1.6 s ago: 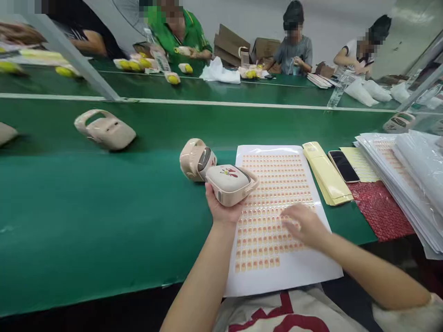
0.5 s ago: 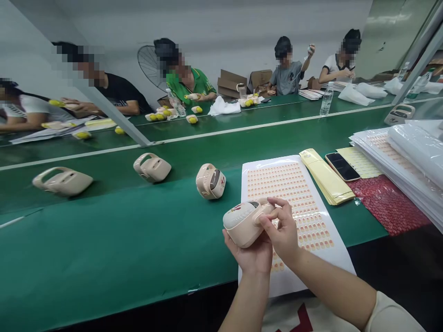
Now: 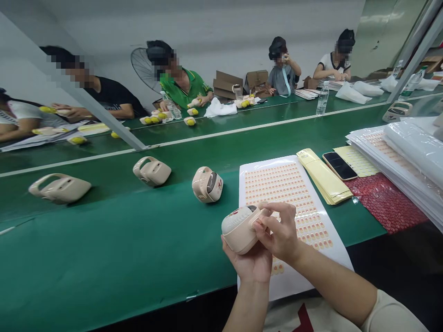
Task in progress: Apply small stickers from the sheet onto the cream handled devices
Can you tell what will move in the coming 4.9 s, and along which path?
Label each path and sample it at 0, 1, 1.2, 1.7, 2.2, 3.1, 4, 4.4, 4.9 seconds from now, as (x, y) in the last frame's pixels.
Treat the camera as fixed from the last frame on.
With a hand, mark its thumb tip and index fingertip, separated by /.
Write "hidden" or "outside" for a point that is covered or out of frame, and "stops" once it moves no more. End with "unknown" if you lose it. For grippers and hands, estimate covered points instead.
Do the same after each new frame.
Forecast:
cream handled device: (244, 229) (234, 240) (238, 246) (267, 266) (267, 268) (261, 258) (170, 199) (175, 195) (175, 195)
cream handled device: (153, 172) (153, 172) (153, 172) (153, 172) (153, 172) (153, 172) (153, 172) (153, 172) (191, 127)
left hand: (226, 232)/(243, 210) (207, 248)/(220, 225) (228, 266)/(221, 233) (266, 293)/(252, 249) (271, 293)/(251, 250) (267, 277)/(241, 243) (167, 186)/(154, 183) (184, 170)/(174, 174) (194, 148)/(190, 151)
right hand: (257, 221)/(259, 225) (284, 267)/(276, 267) (283, 257)/(286, 261) (269, 257)/(272, 262) (269, 258)/(270, 265) (257, 245)/(248, 223) (261, 191)/(256, 191) (259, 195)/(256, 199) (259, 195)/(257, 199)

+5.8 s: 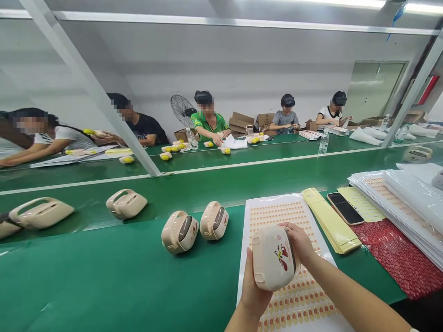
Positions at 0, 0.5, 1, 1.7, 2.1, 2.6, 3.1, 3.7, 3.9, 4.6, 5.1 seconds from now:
cream handled device: (274, 257) (249, 232) (250, 235) (251, 234) (251, 235) (249, 236) (248, 238) (243, 234) (239, 236) (233, 300) (240, 302)
left hand: (249, 248)/(278, 242) (225, 230)/(238, 219) (239, 234)/(245, 225) (246, 238)/(239, 226) (246, 237)/(238, 227) (238, 237)/(242, 227) (235, 241)/(235, 229) (227, 234)/(241, 221) (222, 238)/(236, 219) (201, 312)/(229, 273) (216, 310)/(234, 281)
right hand: (282, 234)/(274, 234) (313, 191)/(315, 192) (306, 188)/(308, 194) (260, 231)/(262, 233) (261, 231)/(260, 233) (278, 208)/(280, 212) (315, 185)/(316, 187) outside/(275, 322) outside (277, 329)/outside (259, 291)/(261, 293)

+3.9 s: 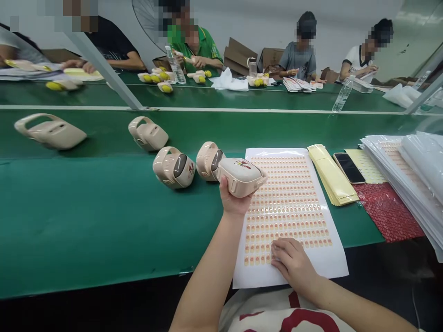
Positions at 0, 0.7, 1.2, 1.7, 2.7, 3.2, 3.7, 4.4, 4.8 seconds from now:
cream handled device: (242, 176) (234, 226) (241, 228) (240, 227) (242, 228) (242, 227) (242, 228) (197, 235) (237, 245)
left hand: (223, 175)/(238, 161) (203, 234)/(230, 208) (218, 234)/(235, 214) (218, 231)/(231, 212) (222, 232)/(236, 210) (222, 233)/(235, 212) (224, 230)/(235, 212) (164, 252)/(184, 219) (249, 276)/(217, 227)
right hand: (276, 258)/(268, 257) (272, 252)/(275, 255) (261, 225)/(262, 227) (262, 221)/(264, 224) (264, 224)/(267, 227) (263, 224)/(265, 227) (264, 222)/(268, 223) (273, 264)/(264, 259) (277, 241)/(280, 245)

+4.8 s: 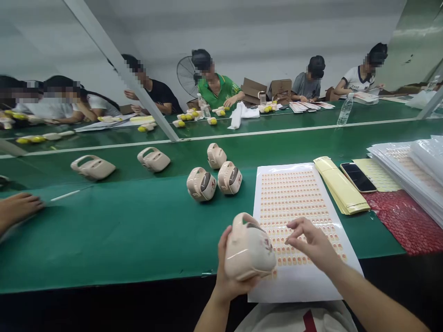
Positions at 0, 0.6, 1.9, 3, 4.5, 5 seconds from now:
cream handled device: (230, 178) (230, 178) (230, 178) (230, 178) (242, 172) (240, 174)
cream handled device: (249, 249) (269, 262) (263, 247) (207, 244) (202, 184) (223, 171)
left hand: (261, 280)/(232, 232) (267, 283)/(256, 239) (271, 259)/(258, 235) (182, 243)/(183, 227) (203, 172)/(199, 171) (226, 160)/(221, 159)
right hand: (284, 244)/(288, 249) (272, 252)/(277, 253) (270, 240)/(265, 212) (214, 258)/(208, 249) (244, 162)/(238, 165) (241, 164)/(232, 163)

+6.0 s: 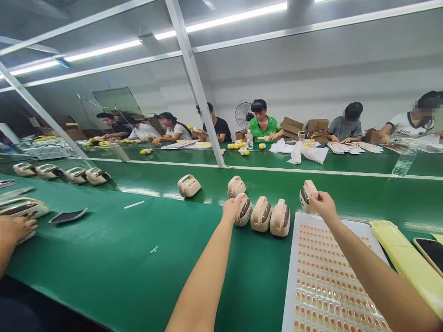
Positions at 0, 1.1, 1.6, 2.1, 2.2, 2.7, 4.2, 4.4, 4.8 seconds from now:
cream handled device: (309, 196) hidden (321, 306) (328, 304) (333, 308) outside hidden (317, 313) outside
left hand: (241, 197)/(240, 202) outside/(292, 265) (272, 284)/(283, 266) (283, 288)/(290, 275) (286, 285)/(292, 274) (308, 293)/(294, 263) unknown
right hand: (308, 197)/(309, 200) (378, 326)/(373, 326) (390, 220)/(391, 221) (389, 216)/(388, 219) (384, 214)/(383, 220) (341, 312)/(342, 314) (390, 215)/(390, 219) (384, 220)/(386, 222) outside/(348, 325)

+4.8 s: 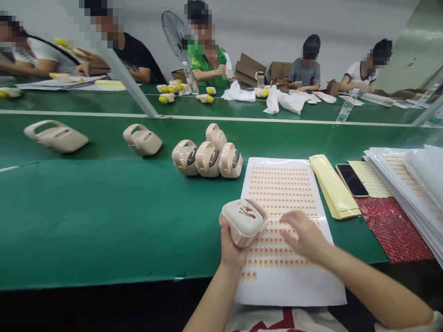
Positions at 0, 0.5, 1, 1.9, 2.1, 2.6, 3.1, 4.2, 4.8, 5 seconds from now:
cream handled device: (244, 221) (241, 227) (246, 232) (246, 239) (231, 236) (211, 239) (257, 263) (261, 266) (217, 245) (176, 218)
left hand: (223, 217)/(237, 206) (219, 226)/(235, 213) (222, 233)/(245, 217) (227, 237)/(245, 223) (204, 242)/(226, 221) (181, 253)/(200, 227) (258, 286)/(249, 241) (260, 293)/(251, 244) (203, 244)/(193, 218) (146, 206)/(136, 197)
right hand: (283, 228)/(277, 221) (264, 278)/(254, 280) (265, 237)/(269, 242) (256, 235)/(269, 220) (272, 236)/(271, 226) (255, 281)/(254, 289) (258, 253)/(263, 256) (266, 222)/(256, 214) (221, 216)/(211, 213) (232, 199)/(224, 199)

